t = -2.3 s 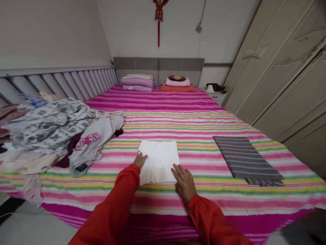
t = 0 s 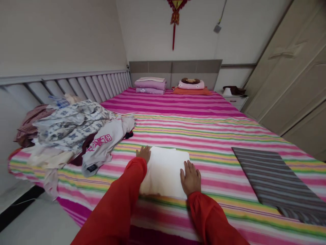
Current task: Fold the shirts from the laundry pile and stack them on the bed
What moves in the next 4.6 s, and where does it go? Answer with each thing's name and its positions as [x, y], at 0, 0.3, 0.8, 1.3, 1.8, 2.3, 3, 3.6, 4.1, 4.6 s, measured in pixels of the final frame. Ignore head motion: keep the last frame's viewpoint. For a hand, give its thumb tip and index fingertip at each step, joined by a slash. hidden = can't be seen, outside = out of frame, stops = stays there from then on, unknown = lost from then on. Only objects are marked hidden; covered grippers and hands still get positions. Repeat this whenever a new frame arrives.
white shirt: [166, 172] [166, 172] [165, 171] [165, 171] [165, 171] [165, 171] [166, 172] [165, 173] [171, 191] [187, 185]
left hand: [149, 150]/[151, 147] [144, 167]/[142, 171] [141, 172]/[141, 176] [156, 166]/[155, 158] [186, 164]/[186, 158] [155, 152]/[153, 147] [151, 179]/[150, 168] [172, 186]/[175, 169] [172, 174]/[170, 170] [184, 145]/[184, 141]
right hand: [182, 169]/[184, 162] [182, 169]/[184, 162] [182, 169]/[184, 162] [183, 170]/[184, 162] [184, 171]/[184, 162] [183, 169]/[185, 162] [183, 168]/[188, 160] [181, 173]/[179, 171] [197, 202]/[192, 178] [203, 184]/[203, 182]

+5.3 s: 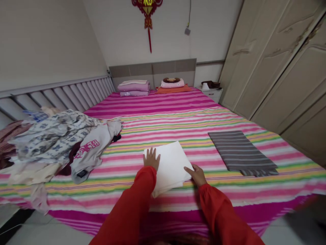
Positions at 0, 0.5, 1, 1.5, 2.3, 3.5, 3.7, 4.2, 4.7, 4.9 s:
white shirt: [169, 167] [167, 167] [171, 169] [222, 169] [242, 149] stops
left hand: [158, 154]/[155, 148] [154, 180]/[147, 170] [143, 171]/[146, 173] [155, 158]/[154, 154] stops
right hand: [184, 167]/[186, 166] [181, 175]/[178, 173] [177, 172]/[178, 166] [226, 162]/[232, 162] [253, 155]/[255, 155] [270, 151]/[270, 151] [275, 156]/[270, 157] [238, 151]/[241, 151] [231, 158]/[237, 158] [231, 157]/[237, 157]

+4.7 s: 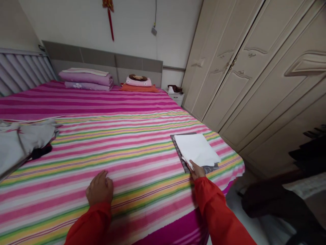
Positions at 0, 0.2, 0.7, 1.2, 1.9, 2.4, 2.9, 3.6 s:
gray T-shirt with pink stars: [18, 143] [18, 143] [18, 143] [18, 143] [18, 143] outside [52, 162] hidden
left hand: [106, 178]/[107, 171] [106, 177]/[107, 171] [106, 178]/[106, 172] [105, 180]/[108, 173] [88, 191]/[93, 183] outside [82, 200]/[85, 194] unknown
right hand: [188, 160]/[193, 160] [189, 159]/[193, 159] [205, 162]/[209, 161] [190, 152]/[194, 148] [143, 197]/[146, 180] stops

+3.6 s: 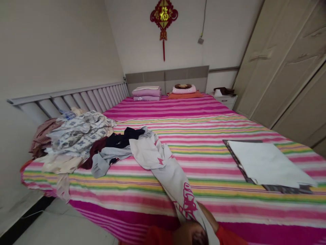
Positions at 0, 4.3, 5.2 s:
gray T-shirt with pink stars: hidden [183, 119] [173, 164]

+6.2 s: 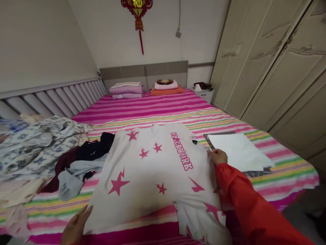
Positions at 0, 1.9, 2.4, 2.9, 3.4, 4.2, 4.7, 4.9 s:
gray T-shirt with pink stars: [153, 170] [157, 174] [153, 156] [154, 151] [151, 153] stops
right hand: [207, 152]/[208, 154] [227, 235]/[222, 232] [209, 147]/[205, 153] [190, 126]/[187, 129] [178, 168]/[174, 162] [198, 154]/[200, 155] [200, 149]/[200, 150] [190, 150]/[190, 147]

